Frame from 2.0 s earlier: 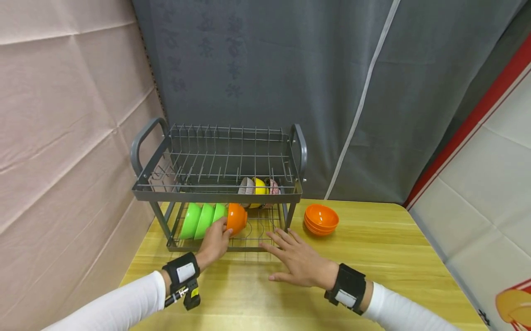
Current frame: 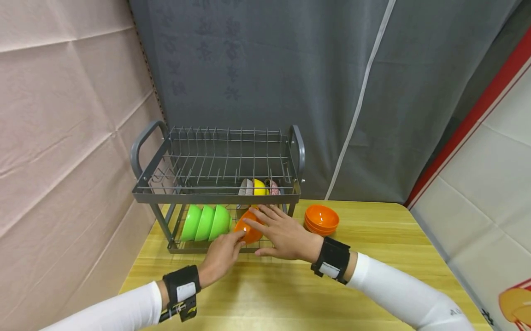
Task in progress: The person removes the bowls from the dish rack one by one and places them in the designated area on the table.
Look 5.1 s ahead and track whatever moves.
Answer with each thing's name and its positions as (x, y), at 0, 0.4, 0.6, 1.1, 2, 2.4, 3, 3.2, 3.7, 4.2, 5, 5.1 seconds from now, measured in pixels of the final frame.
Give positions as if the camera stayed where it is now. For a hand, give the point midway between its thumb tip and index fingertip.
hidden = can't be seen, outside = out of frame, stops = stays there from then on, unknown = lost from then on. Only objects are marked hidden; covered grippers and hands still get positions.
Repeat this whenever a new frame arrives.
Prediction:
orange bowl: (248, 227) (247, 228) (248, 228) (251, 226) (254, 228) (259, 231) (268, 241) (272, 243) (284, 246) (294, 244) (317, 226) (319, 222)
left hand: (248, 242) (250, 246) (249, 247) (245, 250) (249, 253) (257, 249) (260, 255) (262, 257) (268, 261) (272, 264) (283, 270) (283, 271)
right hand: (250, 239) (251, 245) (252, 246) (260, 249) (263, 255) (267, 256) (278, 267) (282, 271) (295, 275) (306, 273) (323, 252) (324, 247)

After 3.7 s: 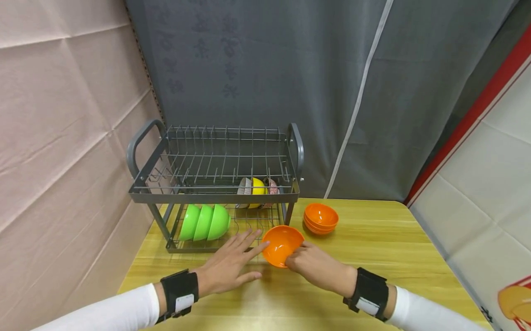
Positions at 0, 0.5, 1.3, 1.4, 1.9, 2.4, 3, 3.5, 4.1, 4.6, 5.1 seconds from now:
orange bowl: (283, 246) (293, 243) (316, 224) (319, 220) (324, 210) (323, 209) (321, 213) stops
left hand: (267, 260) (271, 263) (283, 269) stops
right hand: (294, 274) (305, 272) (322, 250) (323, 246) (327, 230) (325, 226) (323, 228) (322, 230) (314, 224) (310, 226) (303, 234)

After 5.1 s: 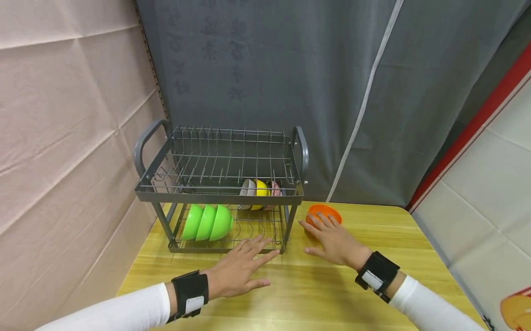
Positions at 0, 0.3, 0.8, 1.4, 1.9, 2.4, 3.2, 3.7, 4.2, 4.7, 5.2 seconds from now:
green bowl: (222, 222) (222, 222) (222, 222) (222, 222) (222, 222) (222, 222) (222, 222) (223, 221) (225, 221) (230, 222) (235, 224)
right hand: (305, 237) (301, 243) (291, 253) (277, 260) unknown

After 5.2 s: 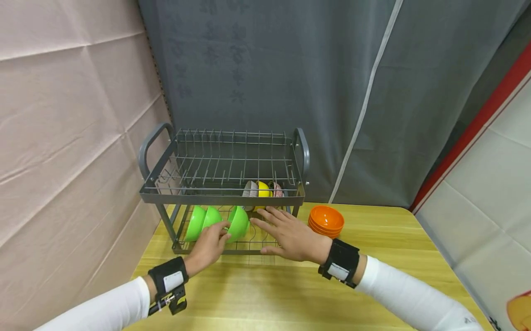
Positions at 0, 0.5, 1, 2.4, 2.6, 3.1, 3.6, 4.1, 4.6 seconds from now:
green bowl: (237, 224) (238, 225) (239, 226) (239, 230) (240, 229) (243, 228) (244, 227) (243, 227) (249, 225)
left hand: (232, 232) (233, 235) (234, 237) (238, 247) (237, 249) (237, 250) (237, 250) (238, 250) (244, 247)
right hand: (258, 237) (253, 236) (248, 233) (241, 243) (241, 245) (251, 252) (247, 252) (251, 253) (258, 249)

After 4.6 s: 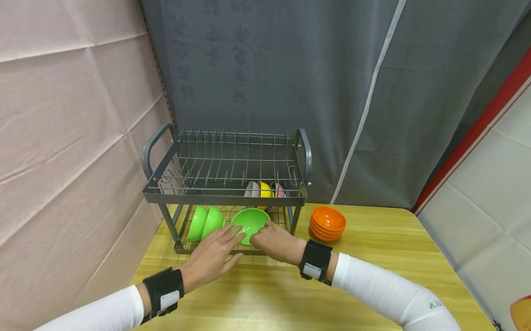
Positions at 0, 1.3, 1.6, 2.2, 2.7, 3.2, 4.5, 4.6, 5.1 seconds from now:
green bowl: (251, 225) (260, 231) (263, 234) (271, 244) (280, 246) (289, 252) (323, 249) (327, 249) (344, 248)
left hand: (245, 247) (247, 247) (248, 248) (252, 253) (257, 258) (264, 261) (283, 268) (284, 269) (289, 272)
right hand: (260, 249) (267, 258) (271, 262) (279, 271) (286, 274) (295, 281) (327, 276) (331, 275) (347, 275)

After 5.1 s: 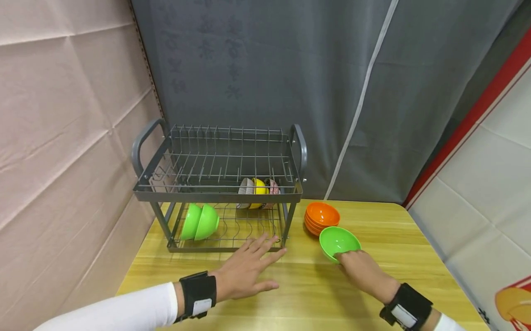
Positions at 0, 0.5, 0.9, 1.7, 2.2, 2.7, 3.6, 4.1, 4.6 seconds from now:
green bowl: (339, 244) (356, 242) (367, 242) (378, 248) stops
left hand: (285, 269) (290, 276) (297, 281) (297, 286) unknown
right hand: (342, 270) (358, 265) (365, 265) (375, 266) (374, 269) (375, 270) (366, 256) (352, 246) (333, 246)

